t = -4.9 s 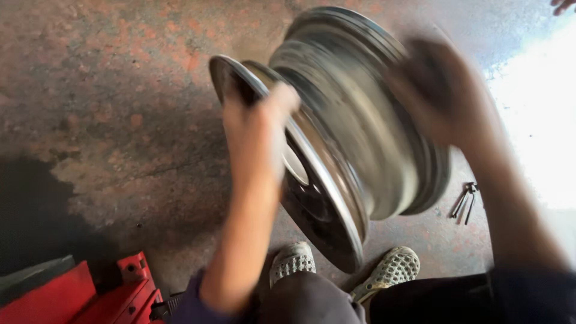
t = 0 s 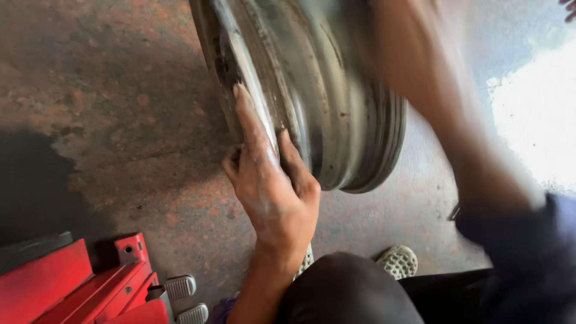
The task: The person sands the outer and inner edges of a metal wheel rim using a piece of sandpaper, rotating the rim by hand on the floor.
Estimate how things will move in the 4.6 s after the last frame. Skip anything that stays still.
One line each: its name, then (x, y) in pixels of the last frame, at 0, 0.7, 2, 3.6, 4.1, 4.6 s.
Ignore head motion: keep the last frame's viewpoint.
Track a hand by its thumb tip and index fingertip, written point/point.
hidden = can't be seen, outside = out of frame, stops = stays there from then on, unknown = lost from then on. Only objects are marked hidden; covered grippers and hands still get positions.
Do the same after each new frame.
silver metal wheel rim: (301, 81) (291, 81) (337, 123) (303, 121) (303, 139) (170, 103)
dark brown piece of sandpaper: (360, 36) (363, 35) hidden hidden (453, 197) (436, 22)
left hand: (290, 138)/(242, 101) (297, 154)/(250, 134) (329, 164)/(276, 108) (276, 189)/(215, 149) (357, 92)/(367, 10) outside
right hand: (382, 69)/(393, 47) (384, 65)/(390, 31) unknown

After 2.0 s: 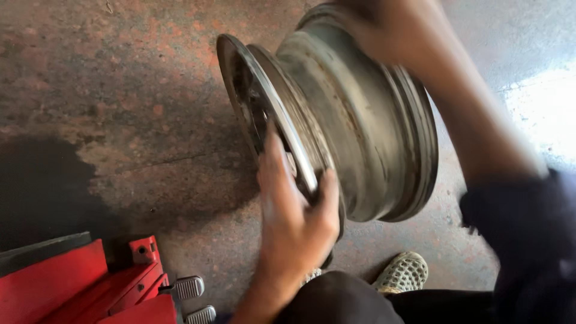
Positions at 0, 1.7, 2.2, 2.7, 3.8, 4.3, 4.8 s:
silver metal wheel rim: (331, 126) (301, 125) (302, 142) (181, 110) (240, 140) (222, 148) (227, 144)
dark brown piece of sandpaper: hidden hidden (441, 194) (425, 33) (267, 25) (254, 35) (265, 26)
left hand: (325, 164)/(276, 113) (276, 187)/(222, 151) (351, 98)/(360, 24) outside/(92, 6) (204, 136)/(143, 108) (212, 159)/(146, 141) (252, 159)/(214, 124)

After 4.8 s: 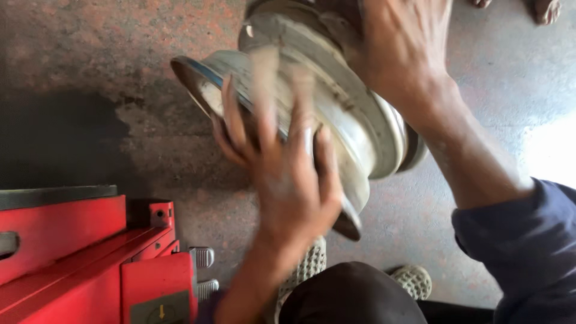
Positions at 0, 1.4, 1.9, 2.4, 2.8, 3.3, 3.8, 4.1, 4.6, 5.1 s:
silver metal wheel rim: (306, 112) (328, 94) (333, 95) (347, 102) (372, 115) (345, 140) (313, 109) (332, 87) (352, 90) (343, 101)
dark brown piece of sandpaper: (342, 14) (436, 30) (470, 64) (400, 5) (515, 191) (462, 182) (442, 142) (483, 143) (458, 91) (374, 28)
left hand: (325, 131)/(300, 91) (466, 182)/(418, 146) (467, 191)/(422, 153) (442, 176)/(440, 167) (323, 66)/(312, 75) (233, 27)/(258, 65) (300, 103)/(288, 129) (392, 154)/(349, 162) (393, 110)/(359, 127) (413, 141)/(388, 140)
right hand: (356, 32)/(373, 0) (416, 44)/(443, 31) (425, 55)/(448, 50) (391, 25)/(416, 23) (521, 187)/(519, 185) (447, 197)/(479, 183) (442, 149)/(452, 135) (491, 152)/(488, 130) (434, 90)/(458, 86) (382, 48)/(392, 33)

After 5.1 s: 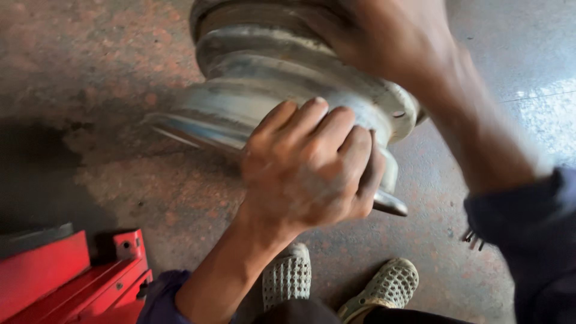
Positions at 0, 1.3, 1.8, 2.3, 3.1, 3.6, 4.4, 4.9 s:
silver metal wheel rim: (292, 99) (302, 103) (317, 117) (339, 111) (303, 97) (308, 106) (316, 113) (328, 126)
dark brown piece of sandpaper: (328, 11) (433, 71) (462, 99) (483, 119) (446, 95) (441, 76) (449, 67) (467, 164)
left hand: (373, 139)/(348, 139) (449, 205)/(432, 180) (395, 170)/(377, 156) (195, 34)/(219, 82) (365, 149)/(350, 148) (373, 166)/(351, 162) (268, 132)/(276, 116) (178, 85)/(210, 124)
right hand: (340, 32)/(350, 14) (378, 53)/(409, 36) unknown

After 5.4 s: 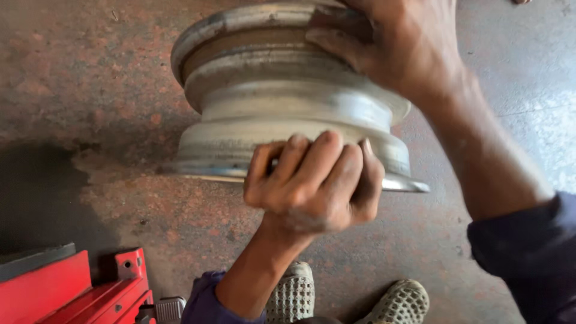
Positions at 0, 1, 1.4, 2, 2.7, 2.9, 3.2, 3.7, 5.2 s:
silver metal wheel rim: (295, 103) (320, 109) (337, 109) (356, 112) (356, 104) (374, 120) (356, 130) (291, 86) (328, 100)
dark brown piece of sandpaper: (337, 22) (350, 30) (361, 33) (305, 32) (480, 57) (522, 94) (494, 135) (422, 74) (472, 69)
left hand: (362, 158)/(340, 160) (458, 184)/(422, 193) (318, 149)/(295, 162) (387, 165)/(347, 172) (331, 178)/(297, 166) (264, 161)/(253, 159) (234, 162)/(228, 165) (319, 160)/(249, 137) (427, 172)/(416, 174)
right hand: (341, 44)/(350, 9) (360, 52)/(372, 17) (370, 54)/(379, 24) (333, 50)/(330, 26) (439, 57)/(453, 36) (499, 89)/(499, 84) (478, 125)/(484, 110) (392, 62)/(409, 24) (422, 62)/(438, 27)

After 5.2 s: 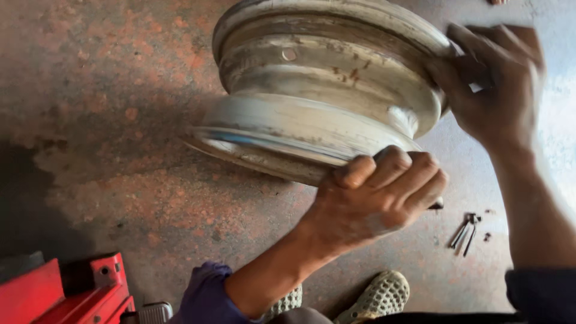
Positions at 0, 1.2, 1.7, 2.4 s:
silver metal wheel rim: (324, 99) (348, 116) (346, 150) (326, 172)
dark brown piece of sandpaper: (468, 70) (402, 35) (322, 44) hidden
left hand: (423, 173)/(413, 174) (354, 194)/(305, 156) (415, 239)/(390, 204) (267, 133)/(252, 117)
right hand: (418, 63)/(435, 28) (396, 56)/(411, 28) (326, 65)/(335, 36) (411, 265)/(404, 258)

